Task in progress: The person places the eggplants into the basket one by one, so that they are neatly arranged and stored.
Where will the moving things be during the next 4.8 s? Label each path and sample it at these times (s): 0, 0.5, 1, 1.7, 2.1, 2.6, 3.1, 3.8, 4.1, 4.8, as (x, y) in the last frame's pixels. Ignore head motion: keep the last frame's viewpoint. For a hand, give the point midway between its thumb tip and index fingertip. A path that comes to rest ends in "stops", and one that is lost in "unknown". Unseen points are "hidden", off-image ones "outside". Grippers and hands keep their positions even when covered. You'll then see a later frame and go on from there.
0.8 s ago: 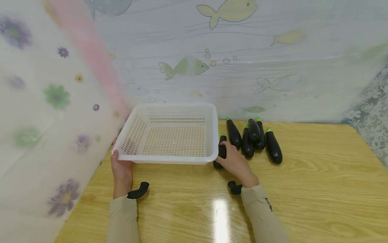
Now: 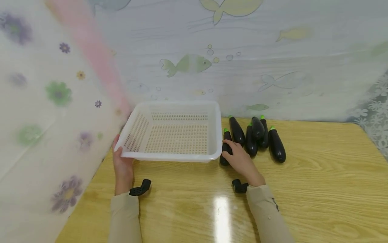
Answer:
dark eggplant with green stem: (226, 148) (227, 142) (232, 134) (237, 124) (238, 120) (230, 119) (218, 124) (212, 127) (208, 130) (208, 132)
right hand: (221, 145) (223, 140) (227, 135) (234, 124) (236, 121) (227, 122) (213, 127) (207, 130) (203, 133) (202, 135)

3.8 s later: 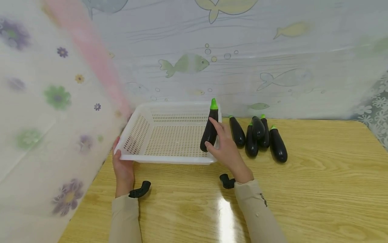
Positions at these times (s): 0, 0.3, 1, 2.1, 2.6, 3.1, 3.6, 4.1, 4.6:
dark eggplant with green stem: (210, 127) (207, 131) (207, 133) (205, 138) (204, 139) (204, 137) (199, 141) (195, 144) (195, 144)
right hand: (205, 131) (202, 134) (201, 136) (200, 141) (200, 141) (201, 140) stops

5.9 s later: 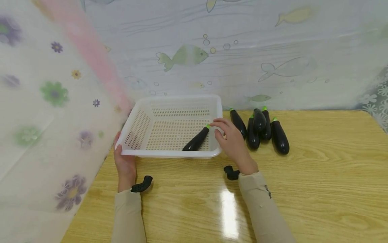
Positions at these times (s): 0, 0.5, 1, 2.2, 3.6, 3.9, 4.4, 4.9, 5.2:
dark eggplant with green stem: (238, 124) (238, 124) (238, 124) (237, 123) (232, 134) stops
right hand: (211, 127) (214, 126) (225, 122) (226, 128) (228, 132) (227, 133) (228, 131) (228, 128) (230, 125)

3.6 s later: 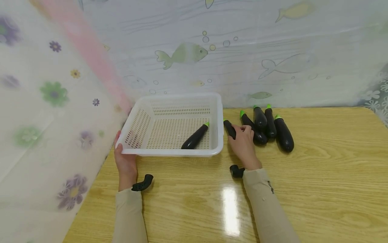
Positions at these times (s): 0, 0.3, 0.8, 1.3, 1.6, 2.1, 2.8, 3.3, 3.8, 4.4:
dark eggplant with green stem: (232, 132) (231, 134) (233, 133) (232, 137) (233, 134) (236, 128) (239, 126) (235, 122) (233, 119) (230, 118)
right hand: (229, 130) (228, 132) (229, 130) (229, 126) (231, 124) (235, 117) (241, 114) (235, 112) (231, 110) (227, 110)

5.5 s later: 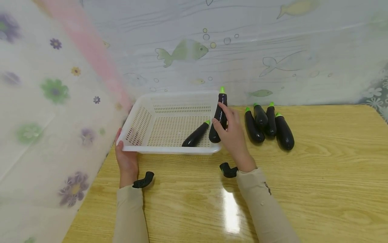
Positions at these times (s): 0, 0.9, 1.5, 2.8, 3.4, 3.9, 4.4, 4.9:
dark eggplant with green stem: (219, 117) (212, 120) (211, 122) (207, 132) (197, 133) stops
right hand: (214, 111) (205, 118) (203, 120) (204, 125) (204, 125) (206, 125) (210, 122) (224, 119)

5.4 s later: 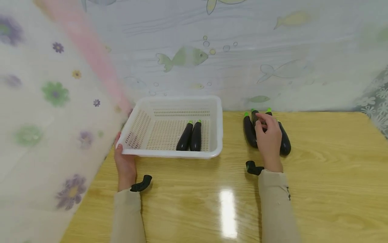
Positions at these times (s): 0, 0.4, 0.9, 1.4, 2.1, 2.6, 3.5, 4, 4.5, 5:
dark eggplant with green stem: (256, 119) (259, 122) (257, 122) (252, 122) (244, 128) (247, 124) (251, 117) (254, 113) (254, 113) (244, 112)
dark eggplant with green stem: (249, 130) (249, 130) (248, 133) (233, 130) (225, 126) stops
dark eggplant with green stem: (269, 116) (269, 116) (276, 122) (273, 124) (272, 123) (272, 125) (253, 128) (248, 121) stops
right hand: (254, 117) (260, 119) (253, 126) (246, 132) (246, 132) (252, 125) (257, 120) (256, 118) (257, 114) (250, 113)

